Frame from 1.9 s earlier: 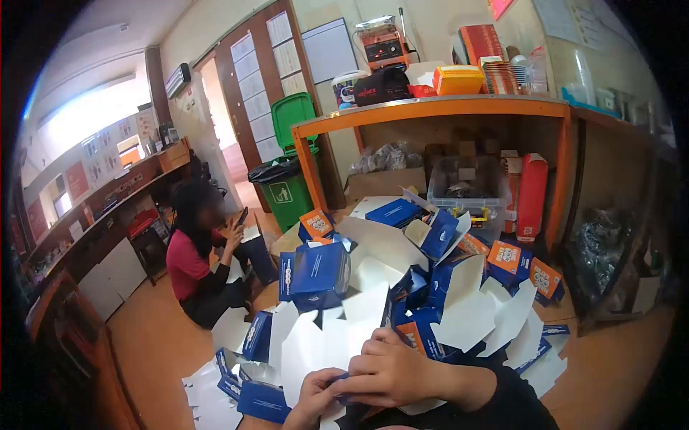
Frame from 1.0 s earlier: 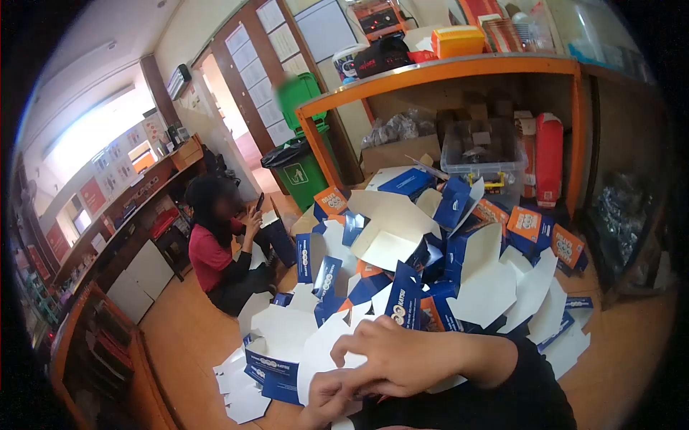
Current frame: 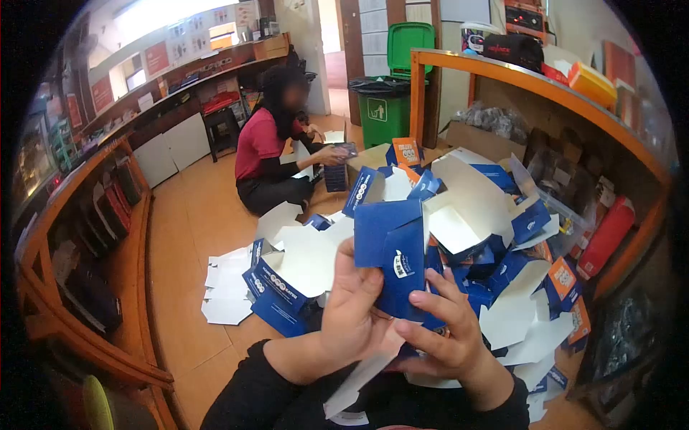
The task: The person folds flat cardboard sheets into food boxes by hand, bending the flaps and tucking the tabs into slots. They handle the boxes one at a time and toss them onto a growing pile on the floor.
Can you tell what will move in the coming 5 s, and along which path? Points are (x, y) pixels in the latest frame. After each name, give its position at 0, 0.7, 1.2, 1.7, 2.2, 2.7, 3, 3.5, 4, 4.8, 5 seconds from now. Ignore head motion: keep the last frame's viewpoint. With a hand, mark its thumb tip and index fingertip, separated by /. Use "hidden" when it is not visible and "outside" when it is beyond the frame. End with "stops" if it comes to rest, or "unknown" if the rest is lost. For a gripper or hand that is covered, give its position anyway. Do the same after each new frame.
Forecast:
blue and orange cardboard food box: (390, 274) (363, 295) (338, 280) (317, 284) (349, 292) (368, 294) (355, 302) (362, 305) (347, 271) (344, 292) (323, 295)
left hand: (374, 265)/(374, 225) (384, 341)/(393, 291) (342, 305)/(351, 271) (311, 309)/(316, 260) (312, 351)/(322, 357) (346, 347)/(366, 315) (335, 329)/(352, 311) (355, 324)/(369, 320) (325, 296)/(332, 275) (364, 305)/(366, 286) (355, 303)/(354, 274)
right hand: (390, 362)/(391, 327) (377, 352)/(400, 288) (360, 329)/(349, 290) (349, 323)/(347, 273) (358, 330)/(357, 305) (354, 330)/(371, 323) (382, 319)/(388, 293) (367, 338)/(371, 324) (360, 335)/(351, 314) (364, 310)/(363, 276) (365, 306)/(356, 259)

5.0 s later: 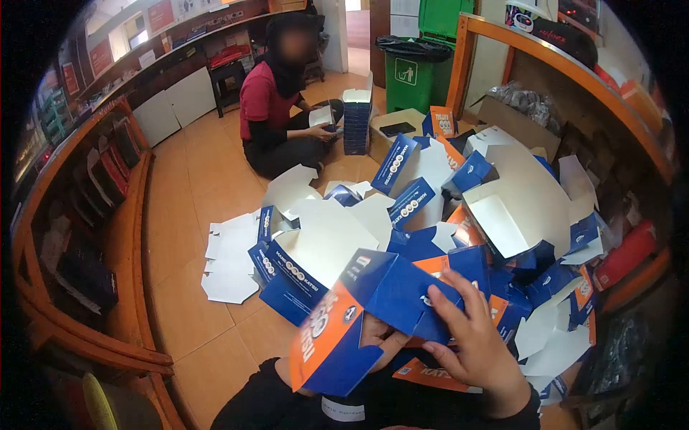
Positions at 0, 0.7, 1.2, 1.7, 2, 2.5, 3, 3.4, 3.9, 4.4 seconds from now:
blue and orange cardboard food box: (371, 317) (412, 272) (401, 258) (441, 196) (403, 209) stops
blue and orange cardboard food box: (231, 258) (231, 258) (231, 258) (231, 258) (231, 258) (232, 257) (230, 268) (201, 248) (491, 264) (518, 322)
left hand: (413, 331)/(411, 290) (330, 256)/(334, 224) (327, 244)/(327, 216) (244, 246)/(241, 232) (242, 278)/(236, 268) (262, 276)/(258, 273) (255, 287)/(253, 291) (197, 277)/(197, 276) (384, 292)/(399, 292) (490, 362)/(500, 347)
right hand: (430, 340)/(434, 287) (459, 302)/(470, 264) (438, 289)/(459, 241) (475, 234)/(502, 189) (457, 265)/(461, 213) (525, 305)/(549, 248) (537, 296)/(566, 254) (560, 308)/(591, 270) (547, 334)/(612, 295) (555, 402)/(568, 395)

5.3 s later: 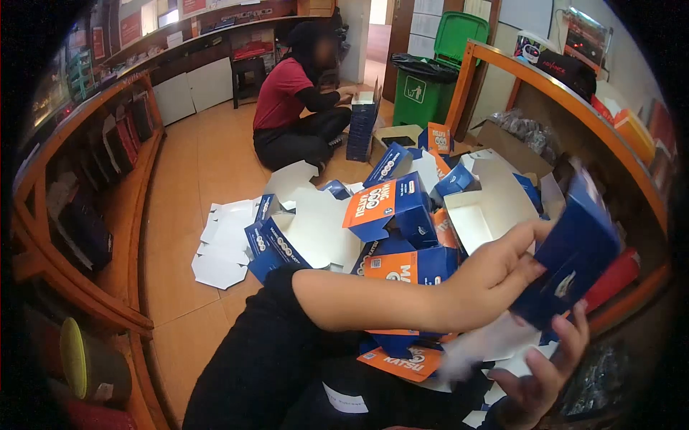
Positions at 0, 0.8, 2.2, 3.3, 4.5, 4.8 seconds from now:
blue and orange cardboard food box: (549, 279) (501, 303) (502, 319) (496, 342) (483, 284) (472, 305)
left hand: (544, 277)/(557, 243) (539, 362)/(557, 326) (471, 405)/(532, 342) (474, 369)/(480, 361) (501, 323)/(508, 295) (465, 316)/(483, 310)
right hand: (494, 383)/(548, 346) (582, 336)/(618, 303) (521, 383)/(531, 369) (499, 392)/(517, 378) (479, 375)/(506, 351) (502, 393)/(512, 345)

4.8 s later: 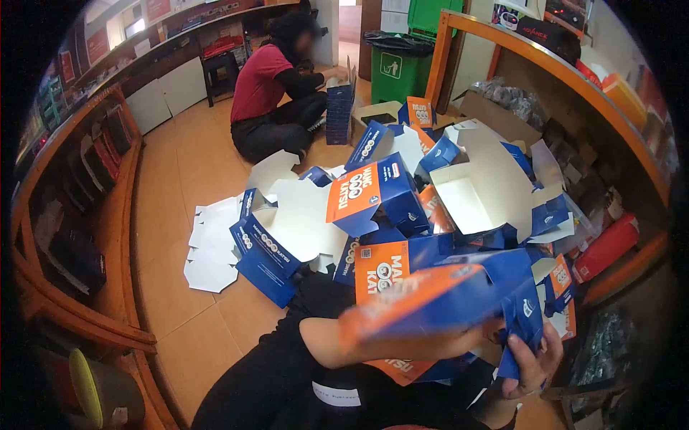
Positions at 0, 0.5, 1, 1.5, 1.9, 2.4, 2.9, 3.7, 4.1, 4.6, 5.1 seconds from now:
blue and orange cardboard food box: (468, 301) (485, 249) (462, 209) (476, 216) (474, 245) (459, 262) (503, 297) (501, 304) (511, 299) (525, 298) (530, 299)
left hand: (462, 308)/(481, 299) (434, 351)/(461, 323) (225, 249)/(226, 244) (225, 245)/(220, 238) (370, 316)/(389, 285) (450, 324)/(464, 297) (488, 318)/(519, 301) (509, 332)/(537, 297) (525, 349)/(540, 281) (474, 323)/(490, 250) (476, 349)/(502, 288)
right hand: (506, 390)/(515, 336) (510, 297)/(541, 265) (449, 257)/(457, 242) (460, 241)/(486, 212) (495, 295)/(514, 260) (469, 311)/(518, 311) (501, 360)/(536, 316) (505, 349)/(518, 330) (492, 360)/(525, 330) (540, 367)/(566, 339) (512, 362)/(517, 328)

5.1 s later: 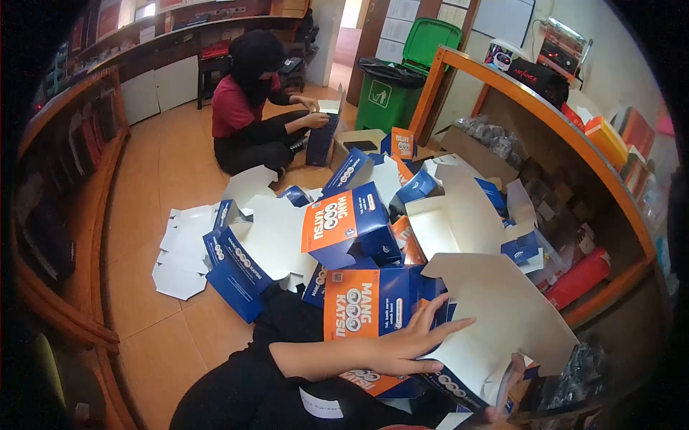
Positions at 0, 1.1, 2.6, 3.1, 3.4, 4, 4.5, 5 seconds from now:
blue and orange cardboard food box: (495, 328) (518, 232) (440, 211) stops
blue and orange cardboard food box: (184, 252) (184, 252) (182, 258) (181, 282) (180, 288) (157, 210) (417, 336) (400, 343)
left hand: (441, 372)/(467, 317) (323, 296)/(310, 228) (205, 281)/(203, 280) (200, 309)/(196, 309) (187, 310)/(185, 307) (148, 242)/(148, 241) (359, 367)/(384, 366) (419, 382)/(417, 381)
right hand: (477, 385)/(482, 355) (477, 320)/(521, 286) (472, 330)/(478, 301) (487, 350)/(500, 323) (498, 357)/(508, 334) (504, 376)/(513, 356) (439, 408)/(461, 399) (436, 402)/(446, 393)

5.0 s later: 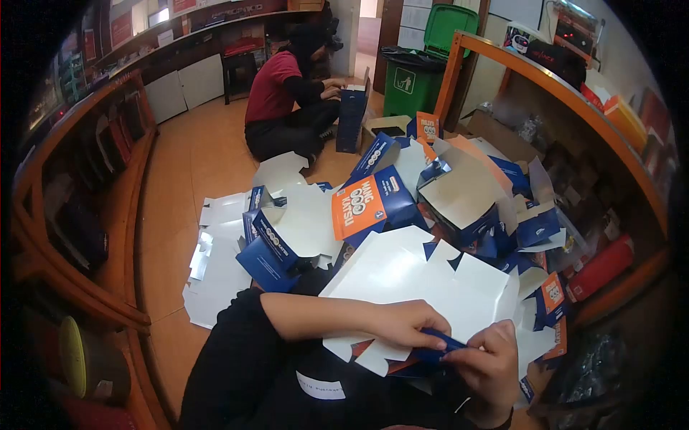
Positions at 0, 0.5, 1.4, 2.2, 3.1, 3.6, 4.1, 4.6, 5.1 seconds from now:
blue and orange cardboard food box: (420, 296) (413, 286) (493, 279) (438, 263) (408, 310) (435, 290) (455, 298) (462, 298) (444, 299)
left hand: (440, 346)/(439, 347) (455, 335)/(464, 333) (506, 314)/(530, 260) (490, 345)/(520, 297) (439, 371)/(453, 364) (441, 366)/(479, 316) (434, 368)/(466, 342) (452, 330)/(462, 327) (450, 324)/(463, 321)
right hand: (456, 366)/(465, 355) (473, 351)/(481, 332) (513, 334)/(568, 345) (508, 355)/(560, 306) (478, 335)/(481, 315) (462, 344)/(469, 333) (470, 361)/(487, 341) (472, 356)/(483, 348) (456, 354)/(471, 333)

